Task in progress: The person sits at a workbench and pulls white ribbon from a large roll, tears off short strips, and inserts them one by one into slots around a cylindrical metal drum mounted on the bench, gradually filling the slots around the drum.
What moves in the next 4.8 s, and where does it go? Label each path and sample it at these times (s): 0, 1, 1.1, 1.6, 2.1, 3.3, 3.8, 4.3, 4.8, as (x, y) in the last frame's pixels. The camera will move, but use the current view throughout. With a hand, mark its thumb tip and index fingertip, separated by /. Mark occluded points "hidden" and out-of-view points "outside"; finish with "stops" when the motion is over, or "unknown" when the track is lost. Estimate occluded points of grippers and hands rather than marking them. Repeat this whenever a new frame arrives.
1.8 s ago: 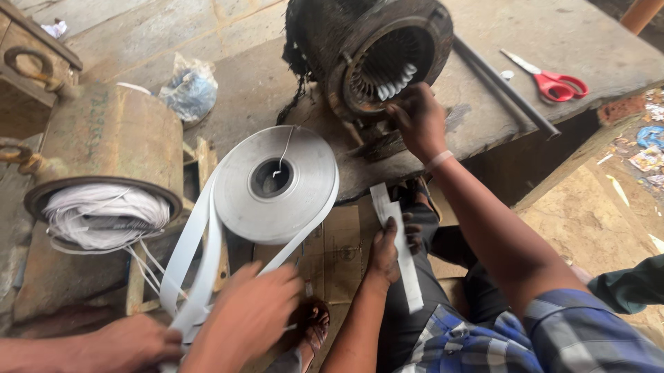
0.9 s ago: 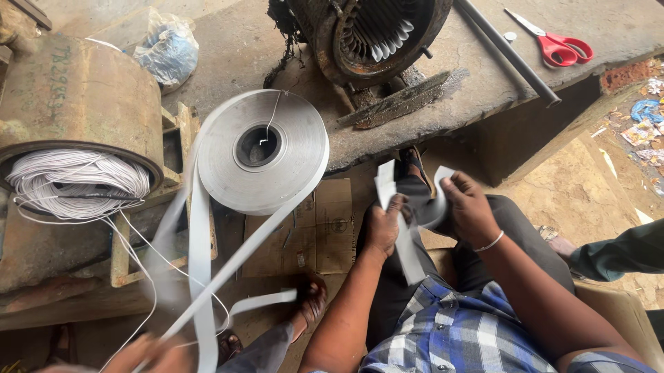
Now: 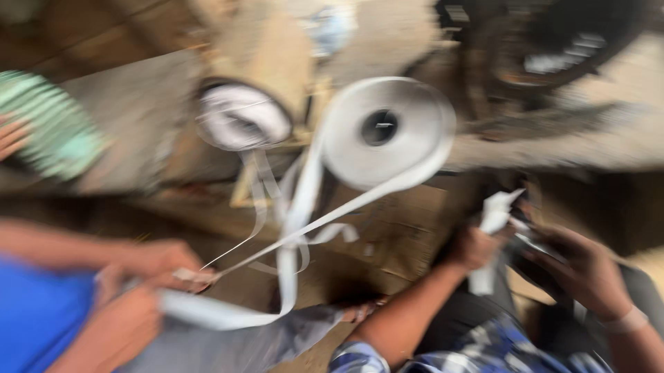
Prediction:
bunch of white strips: (488, 240) (471, 245) (469, 244) (469, 243) (470, 236) (493, 228) (502, 228) (497, 233) (492, 233)
short white strip: (531, 240) (539, 96) (532, 86) (520, 69) (521, 61) (552, 55) (562, 44) (554, 42) (546, 52)
left hand: (516, 229)/(507, 224) (484, 214)/(491, 217) (481, 214)/(489, 217) (481, 211)/(490, 217) (483, 208)/(493, 213) (501, 196)/(514, 205) (508, 193)/(521, 205) (506, 196)/(518, 209) (502, 197)/(514, 210)
right hand: (536, 257)/(535, 237) (532, 125)/(542, 85) (523, 109)/(533, 71) (520, 97)/(519, 61) (506, 74)/(526, 20) (551, 74)/(559, 79) (556, 60)/(561, 66) (545, 56)/(551, 63) (550, 59)/(570, 56)

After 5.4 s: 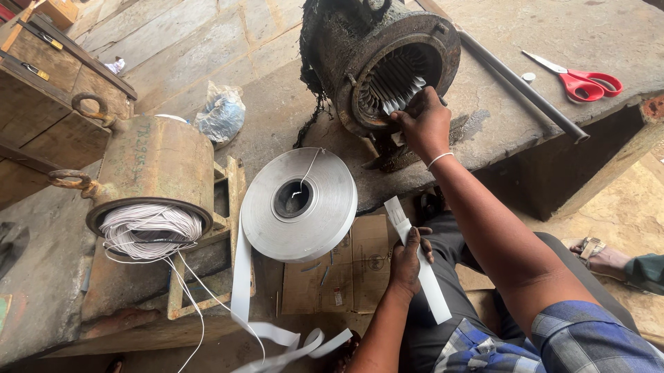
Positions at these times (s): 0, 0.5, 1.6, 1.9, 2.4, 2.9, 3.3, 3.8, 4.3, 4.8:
bunch of white strips: (418, 260) (417, 263) (445, 270) (448, 274) (438, 265) (448, 282) (427, 273) (404, 270) (381, 262) (374, 262)
short white strip: hidden hidden (465, 272) (475, 278) (466, 261) (468, 266) (465, 274) (437, 266) (401, 137) (380, 107)
left hand: (412, 227)/(429, 232) (413, 230)/(424, 232) (457, 254)/(458, 246) (458, 258)/(461, 253) (453, 255)/(446, 245) (470, 270)/(461, 266) (443, 259)/(443, 258) (413, 252)/(416, 248) (386, 242)/(389, 234) (379, 243)/(386, 237)
right hand: (394, 110)/(412, 104) (396, 155)/(410, 144) (464, 276)/(468, 281) (467, 273)/(464, 281) (474, 272)/(480, 271) (477, 273)/(475, 273) (465, 285)/(456, 264) (442, 290)/(419, 267) (420, 164)/(404, 148) (402, 130)/(388, 113)

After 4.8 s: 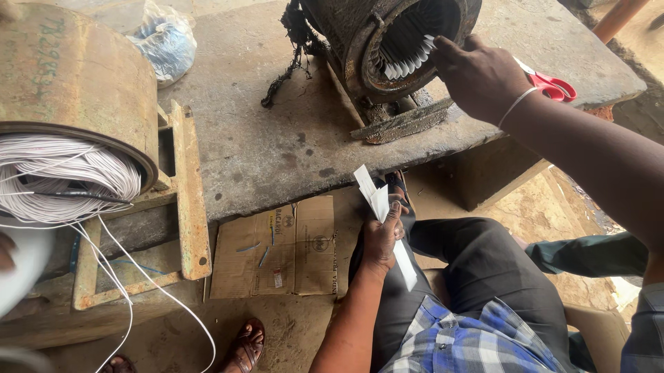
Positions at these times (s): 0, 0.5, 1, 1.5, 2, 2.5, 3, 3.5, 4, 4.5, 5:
bunch of white strips: (386, 226) (384, 225) (388, 225) (392, 227) (397, 223) (401, 220) (406, 221) (407, 221) (409, 226) (409, 229) (411, 234)
short white strip: (431, 42) (428, 41) (429, 33) (436, 46) (441, 39) (442, 33) (449, 33) (448, 34) (446, 34) (446, 34) hidden
left hand: (397, 204)/(400, 199) (396, 202)/(400, 198) (401, 204)/(404, 196) (407, 205)/(408, 193) (413, 202)/(413, 194) (417, 200)/(418, 196) (423, 201)/(423, 198) (423, 202)/(423, 199) (414, 198)/(419, 196) (401, 195)/(416, 196) (415, 205)/(420, 200)
right hand: (452, 74)/(436, 52) (435, 73)/(438, 62) (417, 65)/(420, 48) (445, 76)/(454, 73) (445, 66)/(454, 61) (443, 56)/(451, 53) (451, 47)/(458, 46) (455, 46)/(461, 46) (451, 28)/(465, 25) (446, 25)/(461, 22) (448, 104)/(456, 105)

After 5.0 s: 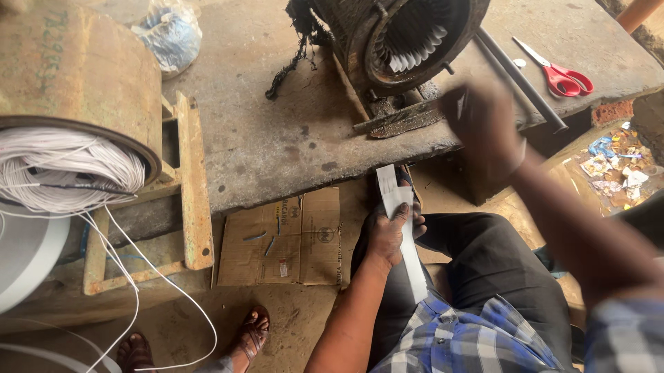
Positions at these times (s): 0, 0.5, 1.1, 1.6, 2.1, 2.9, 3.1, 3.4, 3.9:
bunch of white strips: (402, 233) (413, 236) (417, 232) (433, 250) (405, 232) (380, 227) stops
short white strip: hidden (430, 231) (462, 242) (464, 235) (436, 217) (433, 33) (452, 38) (438, 30) (436, 36)
left hand: (407, 205)/(413, 199) (431, 218)/(429, 209) (438, 216)/(437, 207) (455, 231)/(449, 228) (424, 214)/(420, 208) (398, 206)/(394, 193) (398, 205)/(395, 192) (401, 204)/(399, 192) (404, 206)/(402, 194)
right hand: (438, 105)/(447, 106) (426, 236)/(427, 235) (455, 234)/(459, 237) (465, 241)/(457, 230) (451, 241)/(431, 224) (450, 55)/(436, 43) (443, 56)/(439, 32) (425, 54)/(430, 41) (446, 69)/(455, 65)

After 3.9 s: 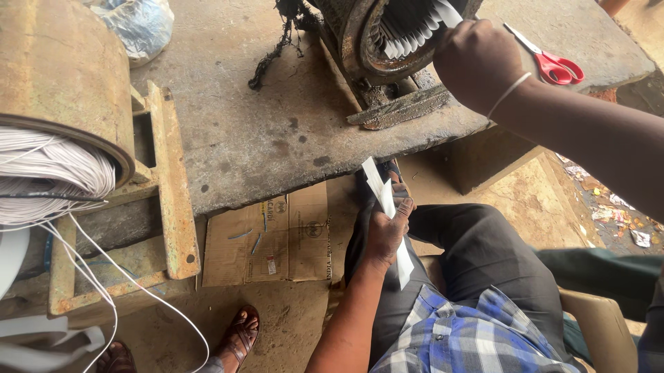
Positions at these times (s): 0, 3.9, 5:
bunch of white strips: (388, 222) (408, 224) (453, 261)
short white strip: hidden (413, 230) (479, 236)
left hand: (411, 201)/(406, 188) (407, 194)/(422, 196) (466, 233)/(471, 227)
right hand: (456, 50)/(467, 46) (467, 58)/(483, 46) (483, 240)/(491, 227)

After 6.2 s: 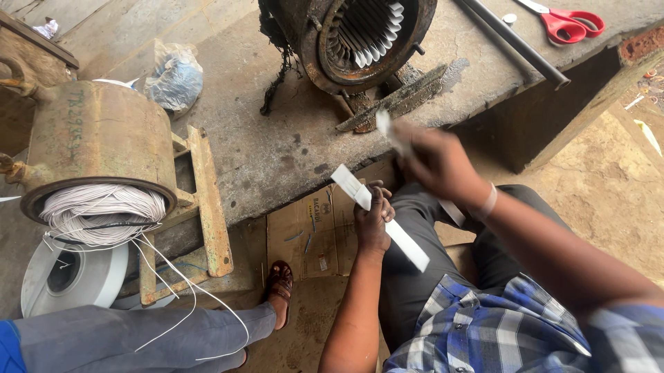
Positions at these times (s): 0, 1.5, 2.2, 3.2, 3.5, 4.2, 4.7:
bunch of white strips: (380, 217) (404, 200) (403, 197) (407, 200) (408, 204) (409, 201) (402, 209)
short white strip: (392, 134) (374, 33) (370, 32) (366, 26) (364, 34) (362, 33) (354, 42)
left hand: (375, 190)/(380, 185) (395, 165)/(403, 167) (395, 162)/(402, 166) (399, 164)/(406, 167) (397, 165)/(405, 168) (401, 166)/(409, 171) (391, 179)/(400, 171)
right hand: (404, 155)/(390, 127) (379, 51)/(386, 54) (377, 49)/(386, 52) (365, 41)/(374, 45) (369, 46)/(386, 28) (365, 43)/(391, 25) (393, 117)/(411, 108)

